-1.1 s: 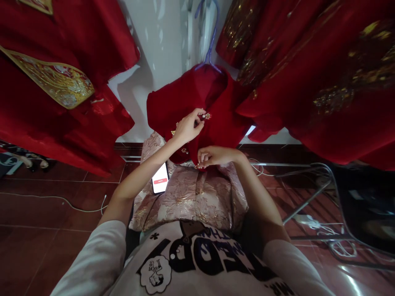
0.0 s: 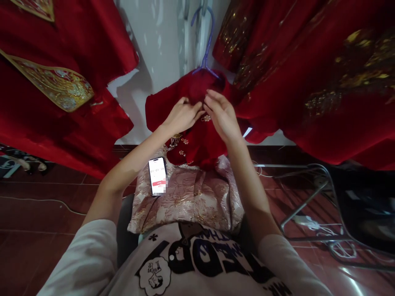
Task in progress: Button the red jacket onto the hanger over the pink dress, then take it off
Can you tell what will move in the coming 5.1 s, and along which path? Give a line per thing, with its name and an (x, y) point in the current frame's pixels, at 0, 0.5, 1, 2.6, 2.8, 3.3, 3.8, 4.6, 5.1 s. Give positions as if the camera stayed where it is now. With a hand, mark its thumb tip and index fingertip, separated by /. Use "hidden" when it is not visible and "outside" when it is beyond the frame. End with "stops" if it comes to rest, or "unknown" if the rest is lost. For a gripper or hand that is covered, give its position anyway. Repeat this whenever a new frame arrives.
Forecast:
red jacket: (196, 127) (196, 99) (197, 96) (169, 126) (170, 126) (160, 147) stops
pink brocade dress: (189, 193) (189, 177) (189, 175) (189, 179) stops
left hand: (204, 113)/(200, 114) (178, 108)/(172, 102) (178, 89)/(171, 87) (161, 134)/(163, 132) (160, 142)/(163, 133) (183, 127)/(183, 129) (182, 131)/(182, 132) (182, 132)/(182, 133) (187, 134)/(186, 135)
right hand: (204, 96)/(203, 90) (213, 109)/(231, 100) (223, 102)/(238, 94) unknown

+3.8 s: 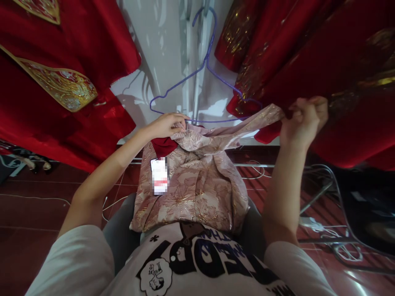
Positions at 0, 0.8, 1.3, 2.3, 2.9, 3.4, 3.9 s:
red jacket: (164, 146) (164, 146) (164, 146) (164, 146) (164, 146) (158, 138) (151, 128)
left hand: (184, 130)/(184, 132) (184, 132)/(183, 132) (188, 134)/(187, 134) (146, 112)/(142, 108) (158, 91)/(160, 96) unknown
right hand: (295, 106)/(307, 106) (295, 106)/(308, 104) (249, 96)/(256, 85) (244, 90)/(242, 90) (240, 91)/(241, 95) stops

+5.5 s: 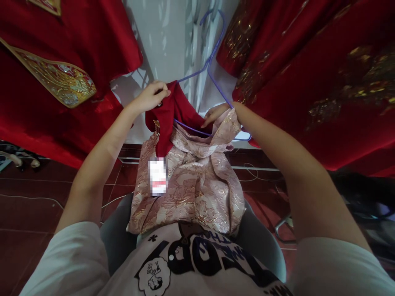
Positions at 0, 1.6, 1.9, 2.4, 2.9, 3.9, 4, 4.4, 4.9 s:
red jacket: (172, 111) (197, 106) (201, 109) (199, 102) (199, 112) (200, 107) stops
left hand: (169, 93)/(163, 97) (173, 105)/(170, 107) (171, 106)/(169, 105) (175, 103)/(170, 101) (198, 111)/(193, 108) (192, 128)/(195, 124) (193, 130)/(195, 126) (197, 126)/(197, 126) (194, 128)/(194, 131)
right hand: (200, 119)/(208, 112) (278, 103)/(270, 101) (232, 126)/(233, 124) (207, 128)/(217, 117) (197, 115)/(202, 112) (199, 120)/(203, 113) (200, 120)/(203, 115) (199, 124)/(206, 112) (198, 129)/(208, 108)

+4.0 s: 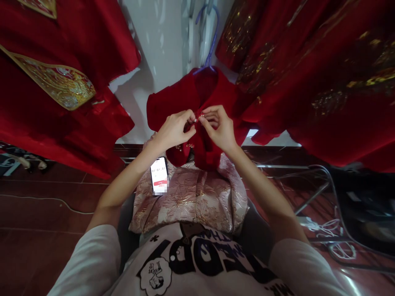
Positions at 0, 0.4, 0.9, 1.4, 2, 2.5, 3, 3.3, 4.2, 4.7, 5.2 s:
red jacket: (196, 105) (197, 105) (196, 106) (196, 107) (196, 114) stops
left hand: (192, 128)/(195, 124) (197, 125)/(197, 125) (193, 127)/(193, 130) (199, 126)/(203, 123) (175, 133)/(179, 131) (179, 140)/(184, 133) (176, 136)/(180, 132) (177, 137)/(180, 133) (177, 136)/(178, 133) (173, 152)/(181, 148) (176, 150)/(177, 150)
right hand: (199, 118)/(202, 113) (198, 122)/(205, 110) (197, 127)/(207, 106) (200, 123)/(210, 100) (235, 133)/(236, 120) (201, 141)/(199, 129) (181, 139)/(183, 126) (183, 137)/(184, 125) (187, 136)/(185, 130) (192, 151)/(190, 149) (193, 158)/(194, 156)

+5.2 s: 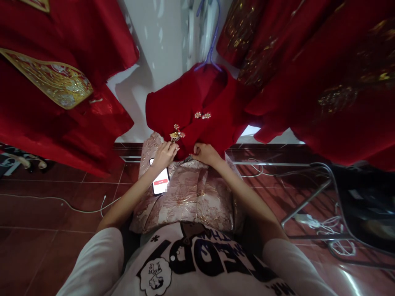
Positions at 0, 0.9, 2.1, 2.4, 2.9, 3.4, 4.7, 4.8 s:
red jacket: (196, 111) (196, 110) (195, 111) (194, 112) (194, 111) (202, 106) (200, 93) (200, 93)
pink brocade dress: (190, 191) (190, 191) (190, 191) (190, 191) (190, 191) (190, 191) (191, 175) (191, 175)
left hand: (176, 149)/(177, 149) (178, 153)/(181, 153) (182, 152)/(181, 155) (187, 141)/(181, 133) (182, 132)/(182, 132) (200, 117)/(204, 112) (168, 104)/(165, 94) (168, 104)/(164, 93)
right hand: (194, 157)/(194, 154) (184, 151)/(183, 151) (193, 148)/(193, 149) (194, 147)/(194, 147) (196, 145)/(195, 146) (199, 145)/(199, 145) (228, 101)/(236, 99) (230, 101)/(239, 101)

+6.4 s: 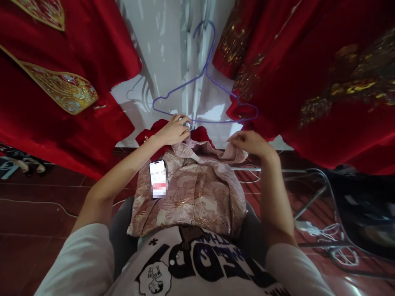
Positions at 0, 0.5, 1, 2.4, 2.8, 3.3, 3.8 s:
left hand: (187, 131)/(186, 137) (181, 136)/(184, 139) (182, 137)/(185, 138) (156, 117)/(158, 120) (149, 117)/(146, 112) (149, 104)/(146, 99) (149, 103)/(147, 98)
right hand: (234, 142)/(227, 142) (271, 126)/(262, 121) (268, 115)/(259, 111) (241, 98)/(241, 102) (231, 104)/(234, 104) (237, 100)/(237, 105) (236, 101)/(237, 105)

